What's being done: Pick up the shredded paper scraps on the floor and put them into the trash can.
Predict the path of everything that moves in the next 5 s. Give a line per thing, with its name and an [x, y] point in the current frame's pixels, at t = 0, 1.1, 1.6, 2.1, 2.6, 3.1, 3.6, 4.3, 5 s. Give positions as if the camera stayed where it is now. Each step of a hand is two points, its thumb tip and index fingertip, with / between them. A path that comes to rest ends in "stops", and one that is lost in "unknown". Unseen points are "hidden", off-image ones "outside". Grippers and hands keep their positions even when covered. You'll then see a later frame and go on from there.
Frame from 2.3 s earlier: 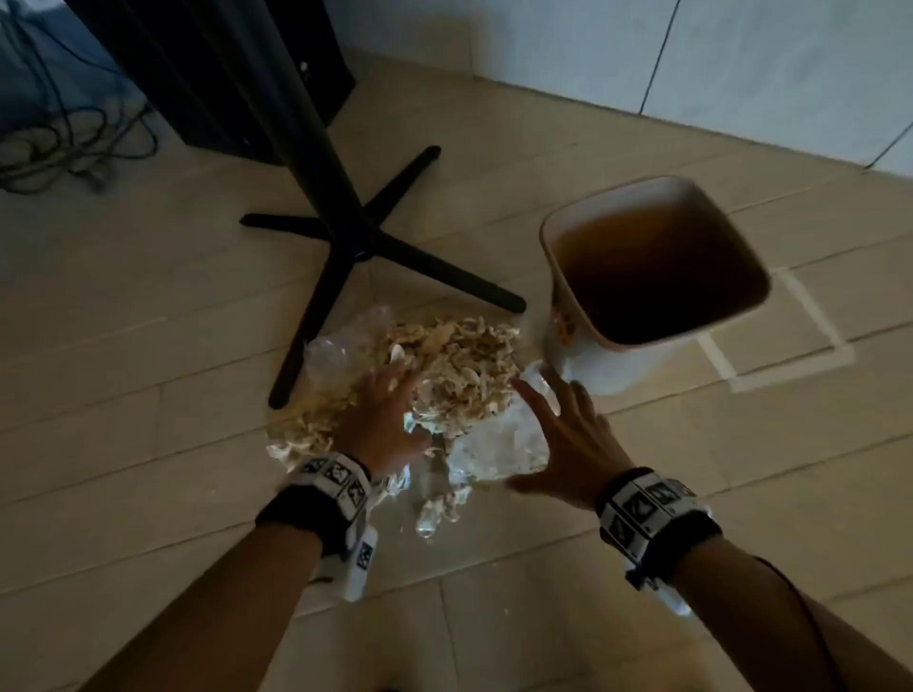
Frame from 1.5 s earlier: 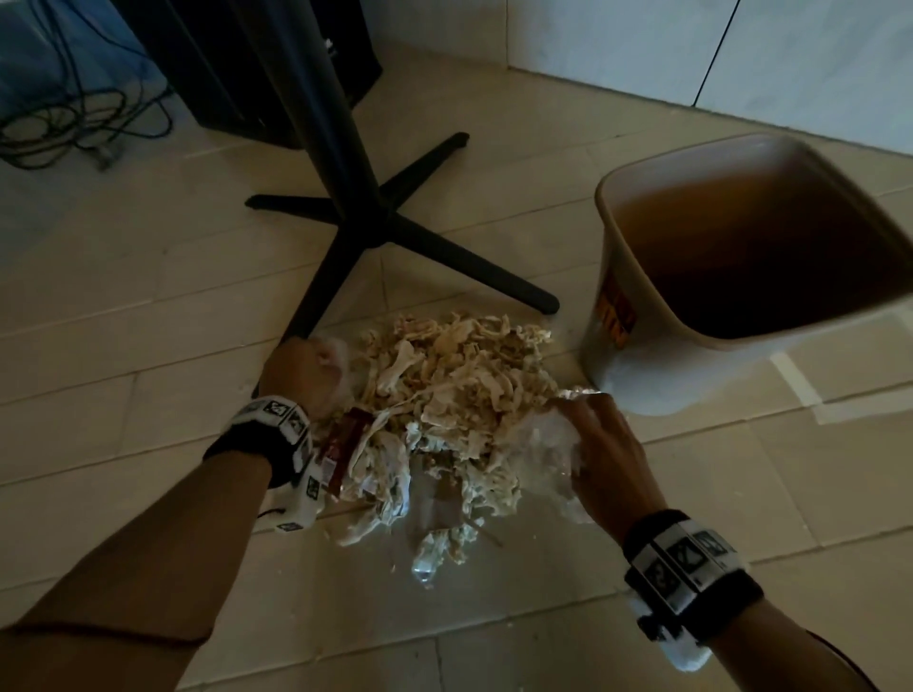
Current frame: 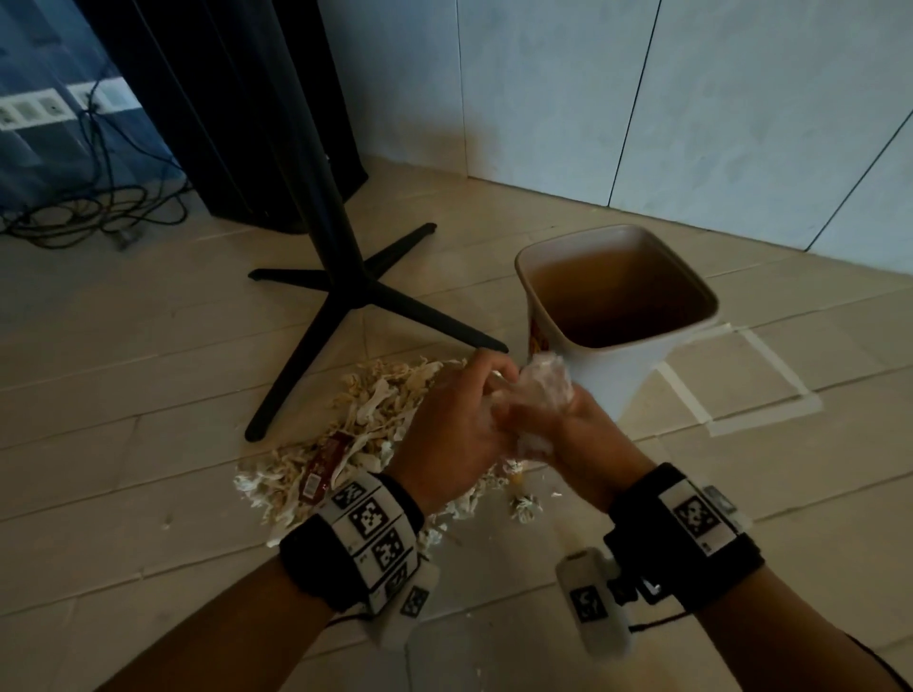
wad of shredded paper: hidden [464, 428] [446, 413] [468, 425] [510, 418] [560, 380] [562, 381] [577, 315] [586, 279]
left hand: [530, 421]/[520, 379] [460, 442]/[467, 420] [441, 428]/[437, 416] [478, 439]/[463, 406] [498, 445]/[489, 416] [543, 473]/[520, 402] [541, 426]/[534, 388] [551, 366]/[531, 343] [489, 455]/[513, 409]
right hand: [500, 409]/[498, 384] [549, 289]/[583, 236] [467, 389]/[481, 360] [457, 398]/[444, 408] [471, 416]/[464, 413] [527, 387]/[521, 379] [518, 407]/[516, 386] [524, 345]/[523, 337] [570, 311]/[589, 261]

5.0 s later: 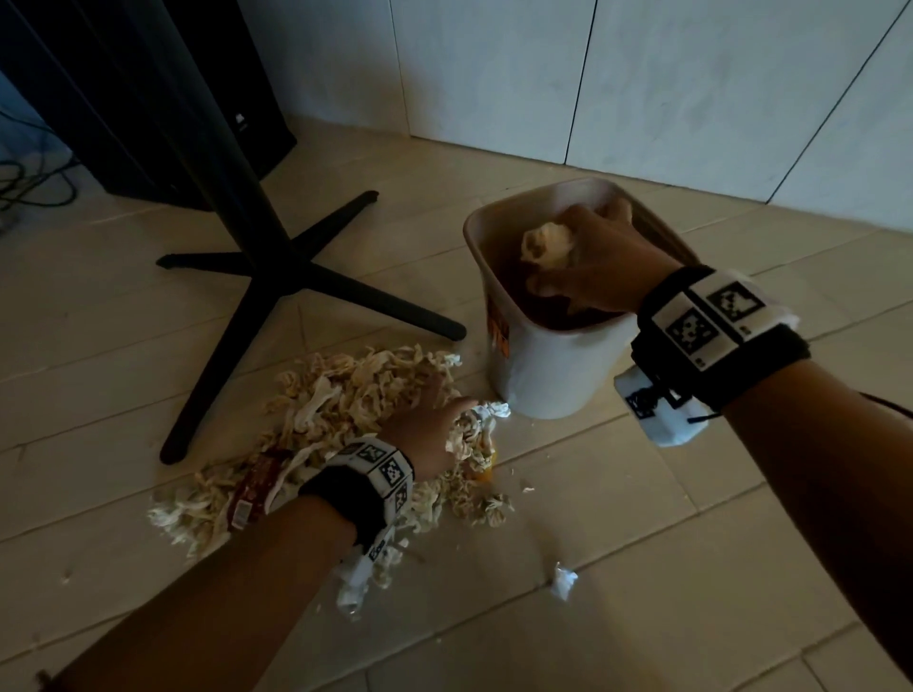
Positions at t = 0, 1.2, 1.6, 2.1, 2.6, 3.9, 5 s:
wad of shredded paper: [468, 432] [485, 436] [482, 451] [489, 428] [555, 352] [545, 313] hidden
wad of shredded paper: hidden hidden hidden hidden [464, 489] [488, 465] [503, 487]
left hand: [450, 456]/[474, 401] [505, 461]/[500, 406] [508, 479]/[457, 373] [488, 453]/[473, 426] [427, 407]/[433, 378] [478, 488]/[504, 444] [514, 487]/[520, 454]
right hand: [532, 285]/[551, 223] [500, 365]/[439, 405] [469, 434]/[451, 434] [458, 419]/[450, 423] [525, 376]/[515, 362] [565, 281]/[575, 237] [489, 435]/[464, 455]

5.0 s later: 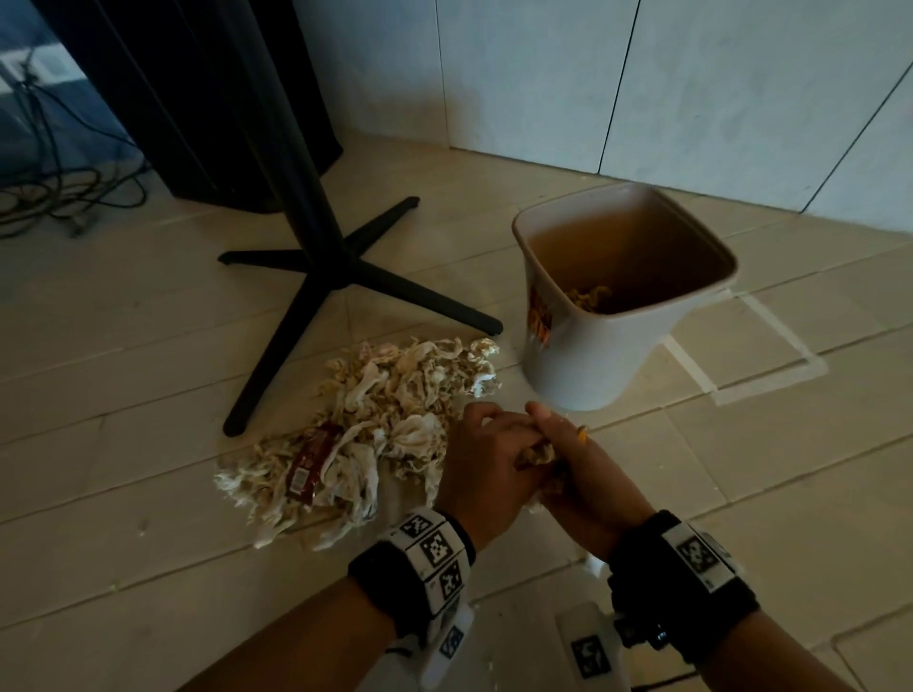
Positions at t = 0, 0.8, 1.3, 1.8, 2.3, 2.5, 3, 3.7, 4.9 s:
wad of shredded paper: [545, 457] [608, 278] [598, 272] [585, 298] hidden hidden hidden hidden hidden
wad of shredded paper: hidden [430, 439] [431, 446] [431, 415] [521, 428] [528, 427] [545, 436] [570, 438] [595, 299]
wad of shredded paper: hidden hidden hidden hidden hidden hidden hidden [464, 373] [481, 360]
left hand: [557, 455]/[561, 427] [453, 470]/[444, 416] [430, 467]/[450, 450] [432, 408]/[433, 389] [517, 446]/[515, 407] [532, 449]/[518, 390] [519, 463]/[510, 447] [534, 450]/[527, 438] [486, 389]/[483, 338]
right hand: [536, 405]/[510, 425] [615, 196]/[586, 237] [574, 231]/[605, 199] [516, 321]/[508, 315] [479, 437]/[475, 399] [507, 436]/[495, 413] [536, 435]/[514, 403] [534, 434]/[531, 411] [564, 265]/[583, 226]

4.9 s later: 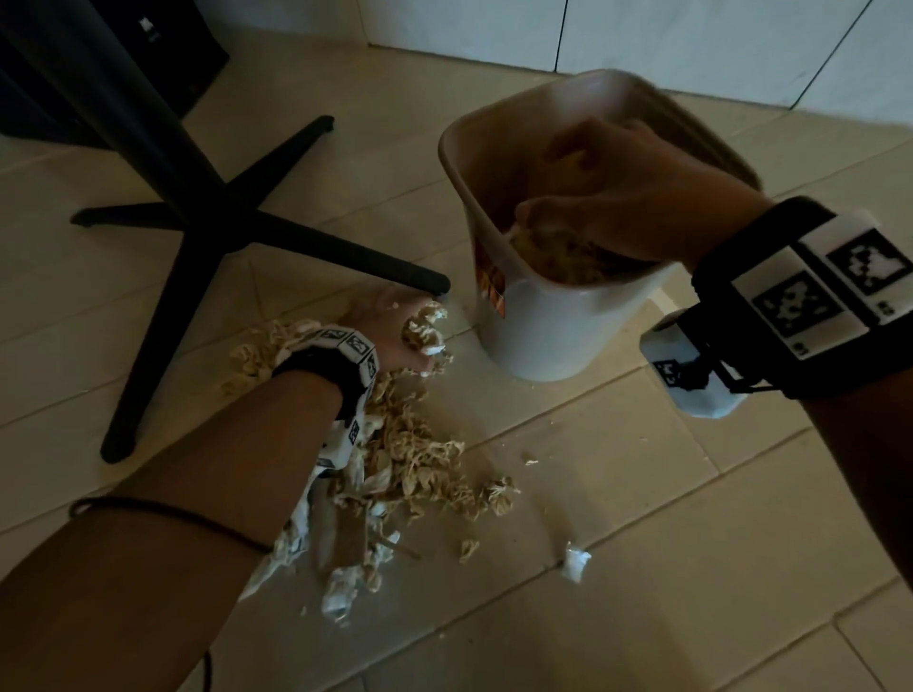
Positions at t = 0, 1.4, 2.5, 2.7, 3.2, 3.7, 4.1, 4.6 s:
wad of shredded paper: [424, 332] [523, 458] [482, 496] [475, 492] [478, 497] [528, 476] [670, 275] [568, 210]
wad of shredded paper: hidden hidden hidden hidden hidden hidden [446, 494] [449, 460]
left hand: [434, 368]/[426, 300] [506, 468]/[518, 442] [489, 518]/[460, 459] [484, 515]/[466, 452] [504, 557]/[478, 476] [542, 537]/[537, 515] [404, 453]/[407, 440] [444, 445]/[435, 379]
right hand: [517, 207]/[541, 142] [535, 374]/[434, 440] [451, 489]/[446, 503] [451, 467]/[432, 476] [466, 506]/[446, 518] [543, 413]/[523, 475] [765, 83]/[688, 256] [529, 131]/[556, 103]

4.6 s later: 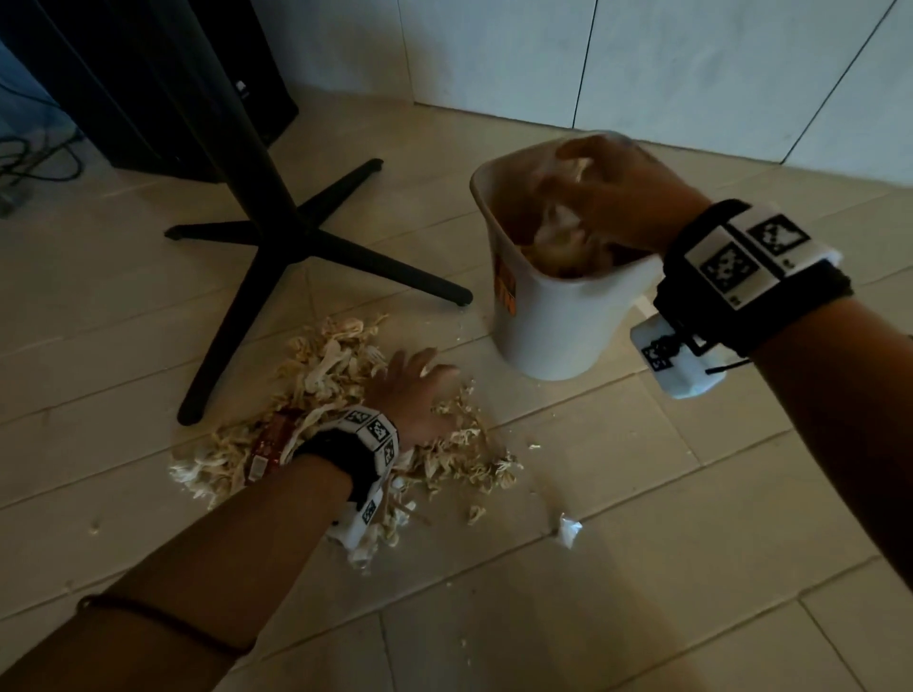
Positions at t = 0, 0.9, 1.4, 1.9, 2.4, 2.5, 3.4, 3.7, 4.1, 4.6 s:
wad of shredded paper: [565, 231] [548, 262] hidden hidden hidden hidden hidden hidden hidden hidden
wad of shredded paper: [464, 435] [485, 484] [521, 443] [550, 458] [565, 450] [555, 470] [608, 211] [593, 182] hidden hidden
small white paper scrap: [569, 531] [569, 531] [569, 531] [569, 531] [569, 531] [569, 531] [569, 531] [564, 475] [556, 380] [541, 209]
left hand: [460, 421]/[456, 369] [461, 484]/[477, 476] [529, 444]/[538, 426] [544, 476]/[554, 454] [552, 444]/[541, 416] [555, 449]/[545, 426] [556, 502]/[542, 451] [565, 562]/[577, 541] [497, 520]/[496, 517] [545, 226]/[534, 222]
right hand: [531, 171]/[554, 153] [514, 448]/[514, 443] [554, 408]/[483, 427] [547, 414]/[530, 438] [551, 417]/[542, 430] [546, 420]/[529, 432] [590, 110]/[587, 140] [560, 181]/[579, 159] [534, 221]/[551, 205] [561, 356]/[551, 338]

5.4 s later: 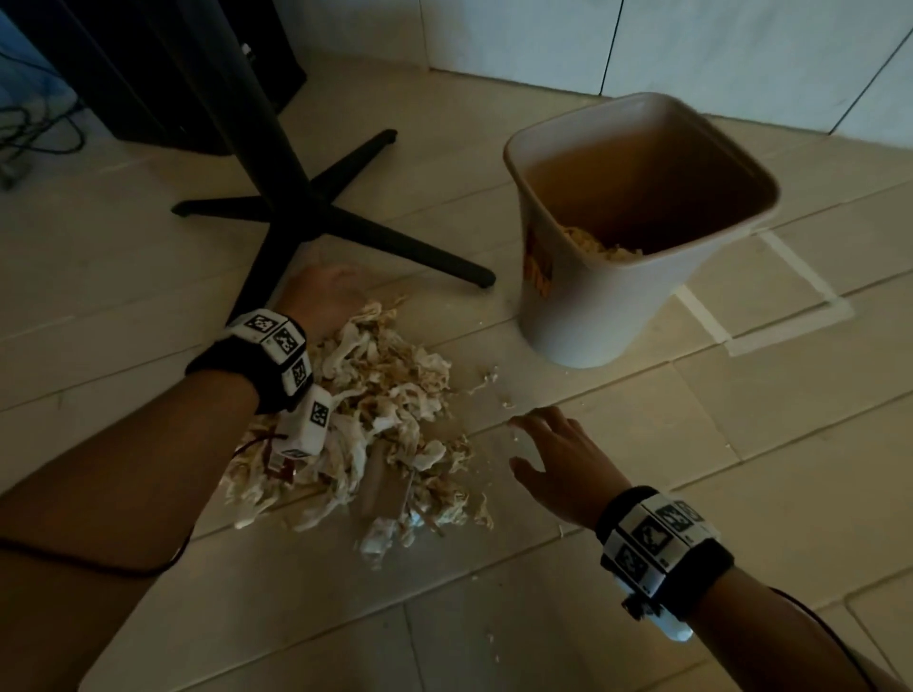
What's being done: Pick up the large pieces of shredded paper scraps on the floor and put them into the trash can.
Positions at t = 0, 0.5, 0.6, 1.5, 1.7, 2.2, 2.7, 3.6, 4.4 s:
large clump of shredded paper: [374, 350] [379, 332] [388, 341] [418, 353] [428, 273] outside [608, 236] stops
left hand: [367, 298]/[360, 282] [406, 345]/[380, 295] [423, 360]/[399, 306] [426, 331]/[422, 321] [450, 234]/[441, 218] outside [666, 209]/[683, 163] [409, 429]/[414, 349] [422, 405]/[432, 390]
right hand: [509, 453]/[508, 413] [472, 473]/[470, 434] [465, 477]/[464, 438] [468, 443]/[471, 417] [475, 452]/[477, 425] [495, 455]/[494, 429] [505, 446]/[505, 420] [457, 406]/[468, 363] [419, 410]/[428, 406]

